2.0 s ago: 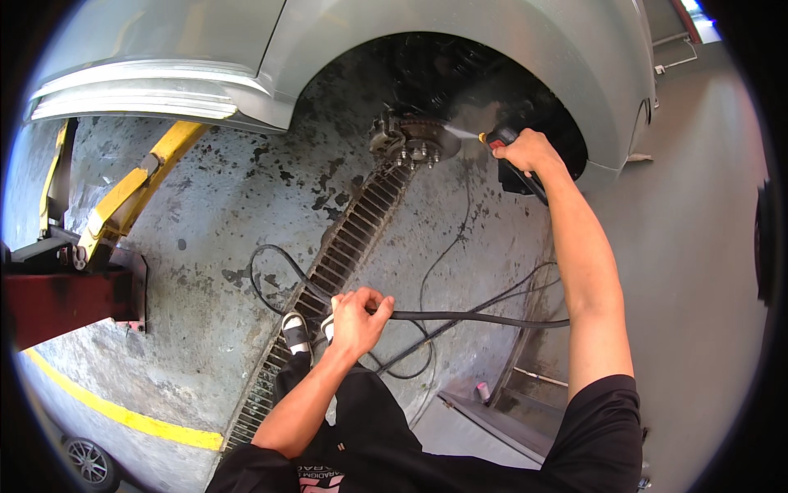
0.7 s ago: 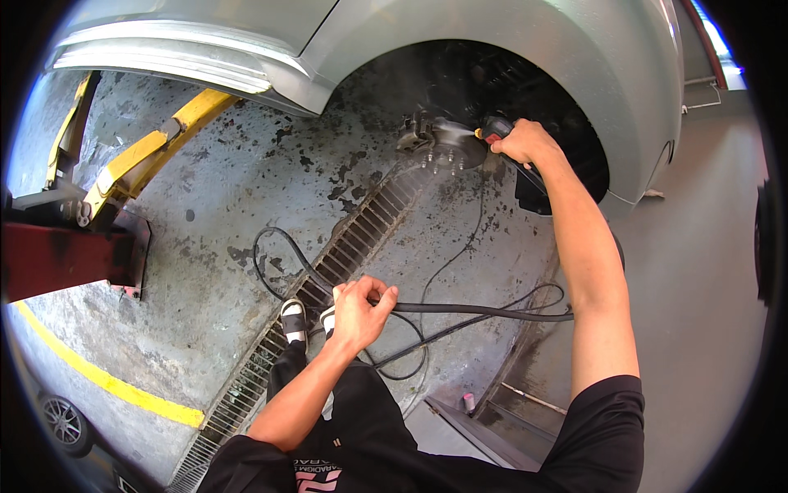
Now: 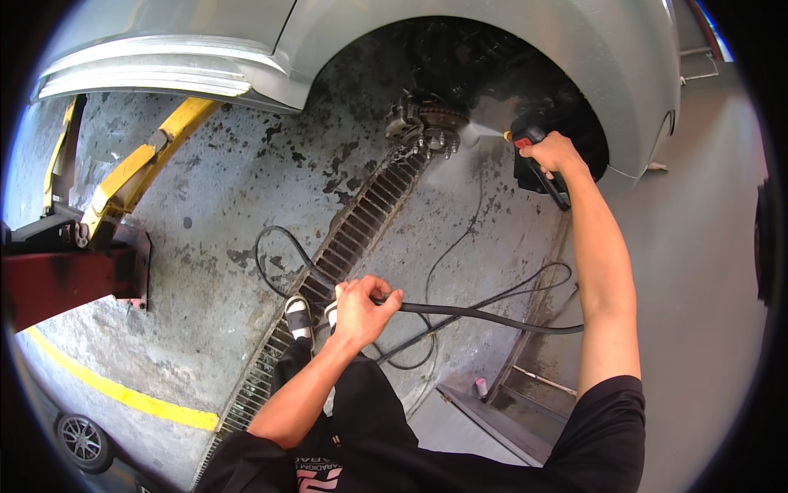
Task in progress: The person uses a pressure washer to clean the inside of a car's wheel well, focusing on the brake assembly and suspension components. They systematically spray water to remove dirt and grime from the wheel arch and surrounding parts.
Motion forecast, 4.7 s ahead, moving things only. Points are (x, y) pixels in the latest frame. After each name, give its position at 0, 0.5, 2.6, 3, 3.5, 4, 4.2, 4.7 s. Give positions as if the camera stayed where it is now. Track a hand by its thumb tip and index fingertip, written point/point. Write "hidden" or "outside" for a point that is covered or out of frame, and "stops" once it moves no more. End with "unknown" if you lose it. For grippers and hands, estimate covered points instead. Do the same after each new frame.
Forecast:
black and red pressure washer gun: (528, 136) (469, 134) (451, 150) (426, 57) (443, 54) (485, 69) (504, 73) (506, 80)
black pressure washer hose: (419, 308) (408, 306) (376, 293) (358, 221) (337, 195) (292, 219) (284, 220) (372, 306)
left hand: (399, 295)/(385, 296) (387, 299)/(371, 297) (434, 193)/(423, 163) (408, 83)/(402, 58) (419, 68)/(424, 43) (462, 71)/(458, 63) (482, 73)/(471, 66) (478, 84)/(476, 66)
right hand: (526, 155)/(540, 161) (468, 157)/(482, 147) (453, 208)/(478, 197) (400, 273)/(398, 266) (389, 258)/(393, 248) (402, 271)/(415, 252) (398, 280)/(414, 261) (398, 293)/(414, 275)

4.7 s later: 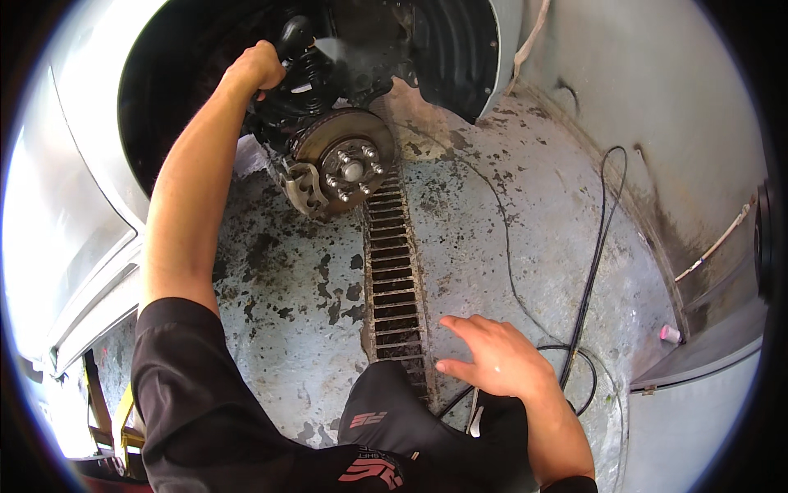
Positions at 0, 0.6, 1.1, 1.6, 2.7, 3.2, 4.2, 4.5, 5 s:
black and red pressure washer gun: (291, 41) (262, 73) (281, 80) (317, 105) (266, 92) (245, 97) (292, 101) (298, 115) (370, 151)
black pressure washer hose: (453, 402) (456, 402) (453, 406) (533, 349) (445, 413) (447, 409) (183, 365) (281, 336) (321, 388)
left hand: (276, 71)/(262, 66) (242, 106)/(236, 102) (263, 117)/(254, 98) (297, 136)/(294, 119) (253, 134)/(244, 117) (235, 133)/(224, 119) (290, 163)/(262, 143) (311, 199)/(286, 164) (331, 105)/(366, 121)
right hand: (445, 363)/(449, 319) (445, 365)/(451, 319) (438, 371)/(443, 326) (444, 384)/(449, 339) (434, 378)/(440, 335) (429, 375)/(435, 335) (254, 113)/(284, 111) (284, 139)/(291, 127) (342, 184)/(355, 173)

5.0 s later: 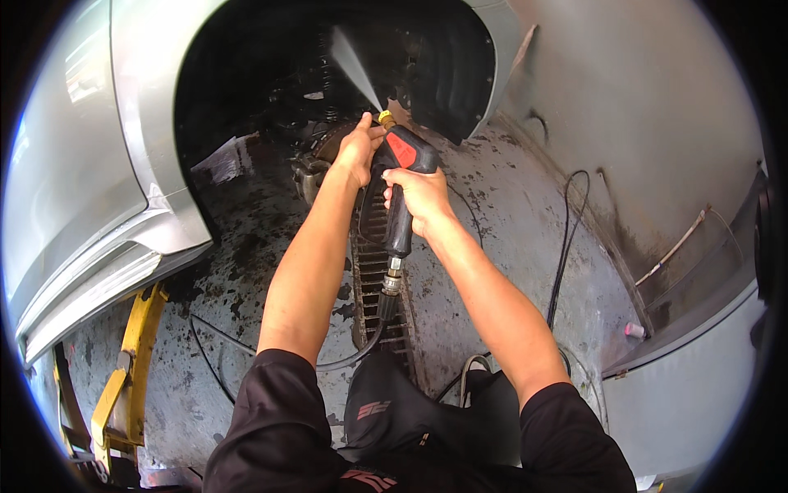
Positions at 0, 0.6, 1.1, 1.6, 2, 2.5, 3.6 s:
black and red pressure washer gun: (408, 153) (391, 184) (390, 184) (398, 189) (396, 191) (396, 198) (407, 196)
black pressure washer hose: (351, 359) (357, 367) (353, 374) (357, 373) (364, 374) (354, 378) (359, 382)
left hand: (368, 114)/(389, 132) (365, 135)/(374, 142) (365, 140)/(380, 148) (365, 141)/(390, 150) (378, 138)/(390, 153) (384, 145)/(389, 160) (375, 145)/(405, 159)
right hand: (383, 176)/(392, 169) (382, 207)/(394, 174) (383, 208)/(394, 177) (392, 212)/(400, 181) (393, 217)/(400, 177) (387, 220)/(397, 185) (397, 223)/(400, 204)

